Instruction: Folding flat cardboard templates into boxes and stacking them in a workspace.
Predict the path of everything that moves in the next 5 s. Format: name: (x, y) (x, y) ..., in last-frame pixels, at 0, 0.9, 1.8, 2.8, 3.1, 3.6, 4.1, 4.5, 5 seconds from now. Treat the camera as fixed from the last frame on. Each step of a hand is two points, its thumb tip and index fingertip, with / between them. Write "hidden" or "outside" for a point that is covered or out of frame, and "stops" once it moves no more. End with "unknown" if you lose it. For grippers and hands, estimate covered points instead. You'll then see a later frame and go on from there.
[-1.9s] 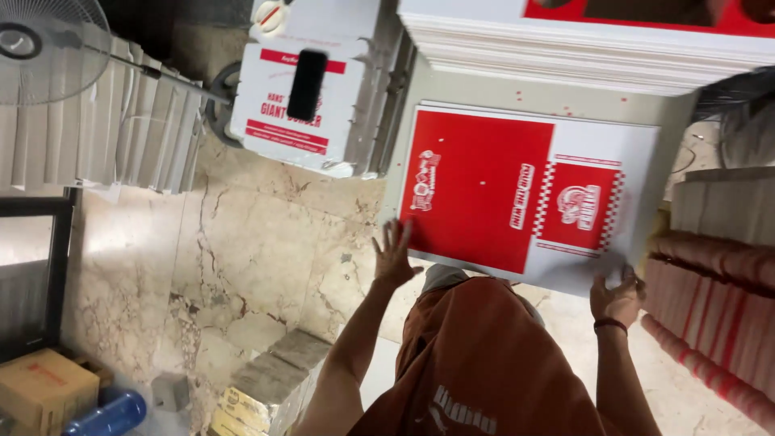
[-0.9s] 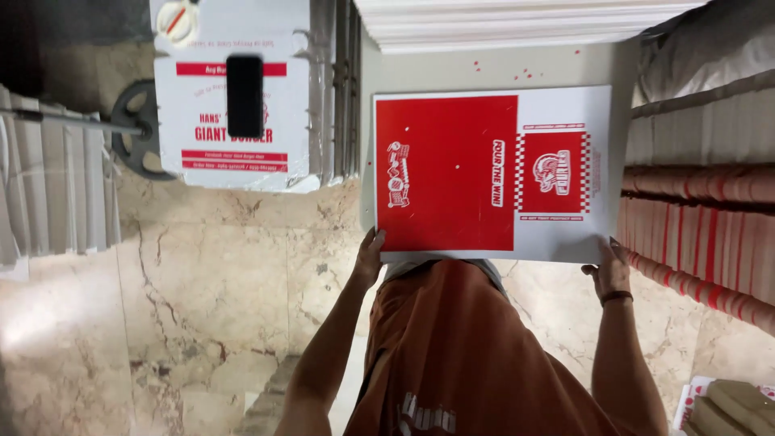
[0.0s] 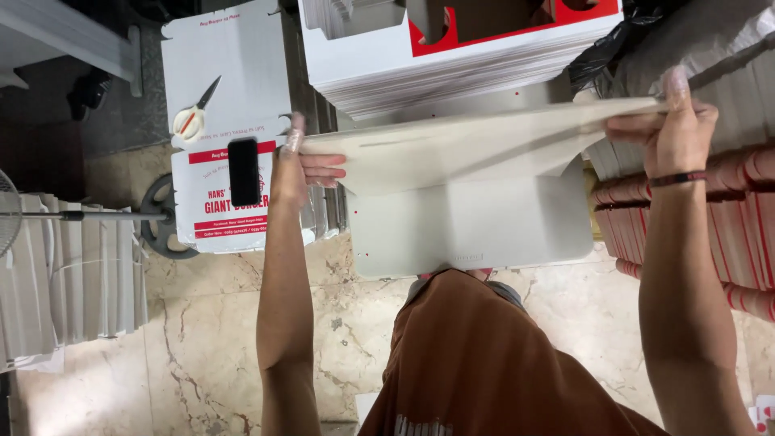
red and white printed box templates: (484, 143) (454, 213) (460, 208) (467, 209) (460, 211) (461, 207) (467, 203) (466, 214) (471, 213)
red and white cardboard sheet frames: (484, 143) (457, 211) (460, 208) (470, 211) (465, 211) (462, 205) (468, 205) (469, 214) (475, 216)
left hand: (294, 118)/(304, 125) (439, 250)/(417, 224) (536, 225)/(521, 177) (498, 234)/(516, 184) (494, 233)/(511, 183) (480, 258)/(502, 225) (468, 261)/(504, 228) (427, 274)/(451, 239) (424, 272)/(451, 242)
right hand: (673, 69)/(645, 97) (561, 257)/(552, 252) (551, 255)/(558, 270) (524, 144)/(531, 148) (568, 135)/(576, 151) (501, 269)/(485, 272) (500, 253)/(493, 257) (458, 273)/(450, 290) (431, 282)/(433, 292)

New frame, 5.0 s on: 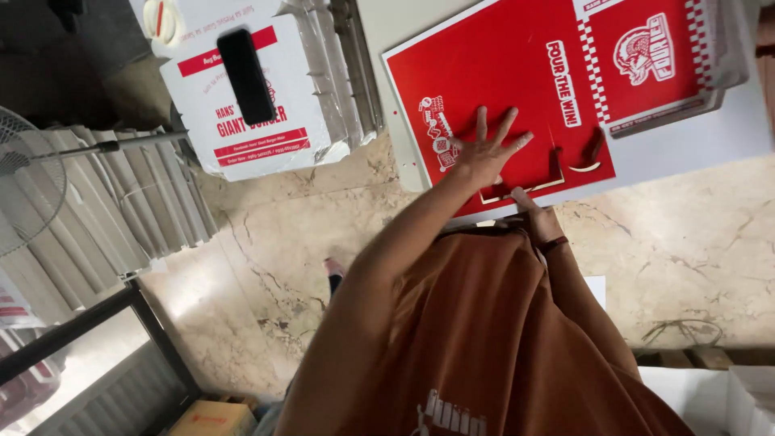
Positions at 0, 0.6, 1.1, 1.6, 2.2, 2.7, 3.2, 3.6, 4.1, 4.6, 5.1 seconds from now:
red and white printed box templates: (563, 91) (565, 85) (562, 85) (559, 84) (538, 123) (530, 101) (547, 92) (562, 89) (565, 84) stops
red and white cardboard sheet frames: (569, 94) (571, 89) (570, 89) (566, 81) (540, 110) (532, 94) (549, 85) (561, 77) (567, 73) (565, 70) (568, 79)
left hand: (492, 177)/(529, 135) (467, 160)/(508, 136) (440, 138)/(494, 104) (472, 65)/(454, 22) (522, 225)/(528, 224) (592, 239)/(593, 247) (662, 155)/(693, 100) (699, 131)/(714, 82) (658, 164)/(697, 97) (660, 149)/(695, 98) (661, 138)/(694, 99)
right hand: (505, 194)/(505, 204) (496, 199)/(497, 194) (496, 223)/(497, 188) (515, 182)/(505, 187) (637, 118)/(679, 90) (634, 202)/(600, 205) (734, 151)/(706, 148) (696, 150)/(687, 176) (705, 148)/(701, 156) (712, 140)/(697, 160) (712, 146)/(717, 146)

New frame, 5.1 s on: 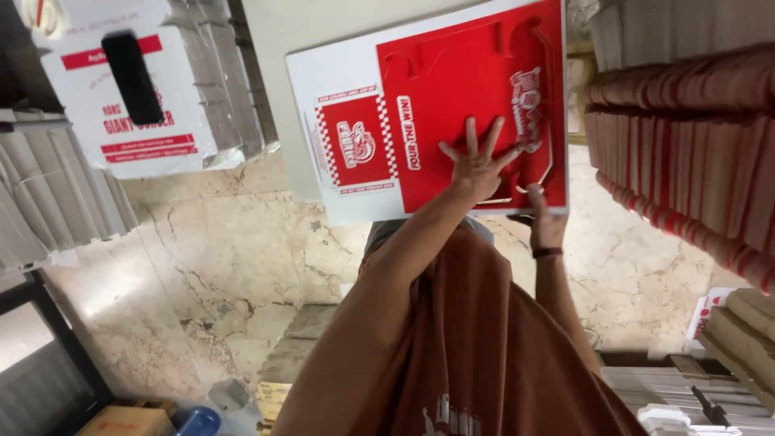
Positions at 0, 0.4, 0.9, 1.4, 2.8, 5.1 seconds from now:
red and white printed box templates: (429, 124) (428, 124) (422, 131) (429, 126) (420, 132) (422, 140)
red and white cardboard sheet frames: (429, 119) (434, 120) (433, 128) (439, 124) (430, 121) (436, 144)
left hand: (498, 175)/(520, 147) (409, 199)/(413, 147) (404, 179)/(416, 135) (387, 175)/(405, 139) (366, 223)/(370, 189) (114, 250)/(151, 191)
right hand: (528, 186)/(536, 185) (429, 189)/(427, 206) (412, 195)/(424, 222) (408, 196)/(417, 203) (434, 229)/(448, 224) unknown

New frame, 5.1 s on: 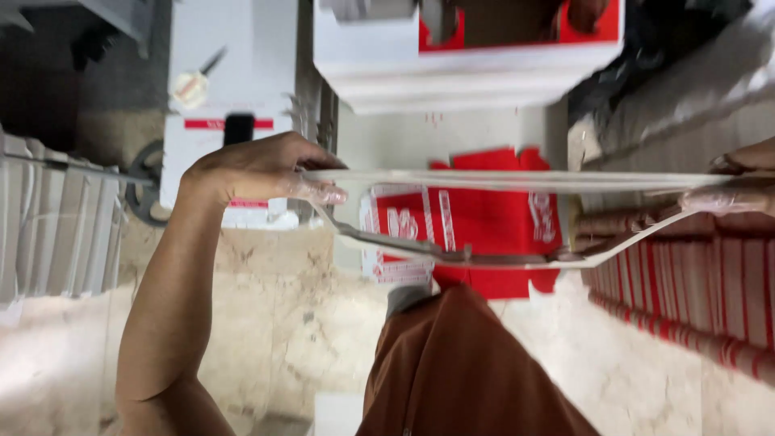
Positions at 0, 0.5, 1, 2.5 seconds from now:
red and white cardboard sheet frames: (521, 200) outside outside (437, 64)
left hand: (341, 199)/(341, 181) outside (361, 82)/(364, 13) (391, 221)/(372, 217)

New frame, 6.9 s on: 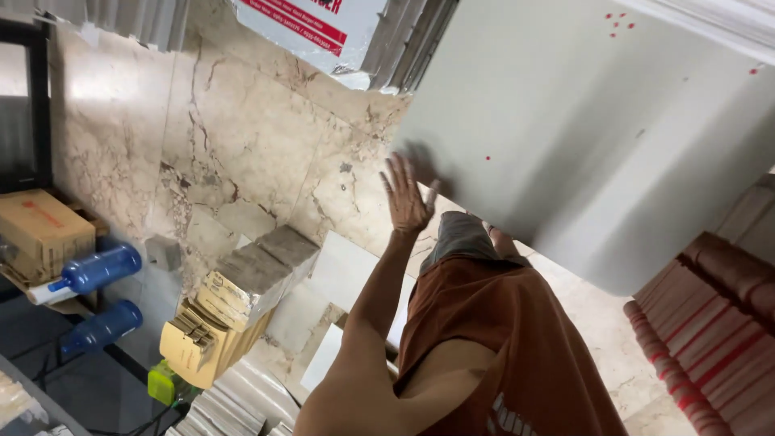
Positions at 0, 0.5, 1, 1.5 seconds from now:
left hand: (447, 185)/(416, 155) (564, 127)/(563, 90) (522, 42)/(524, 4) (637, 88)/(656, 49)
right hand: (756, 416)/(744, 415) (679, 302)/(666, 307) (636, 156)/(673, 141) (675, 93)/(692, 82)

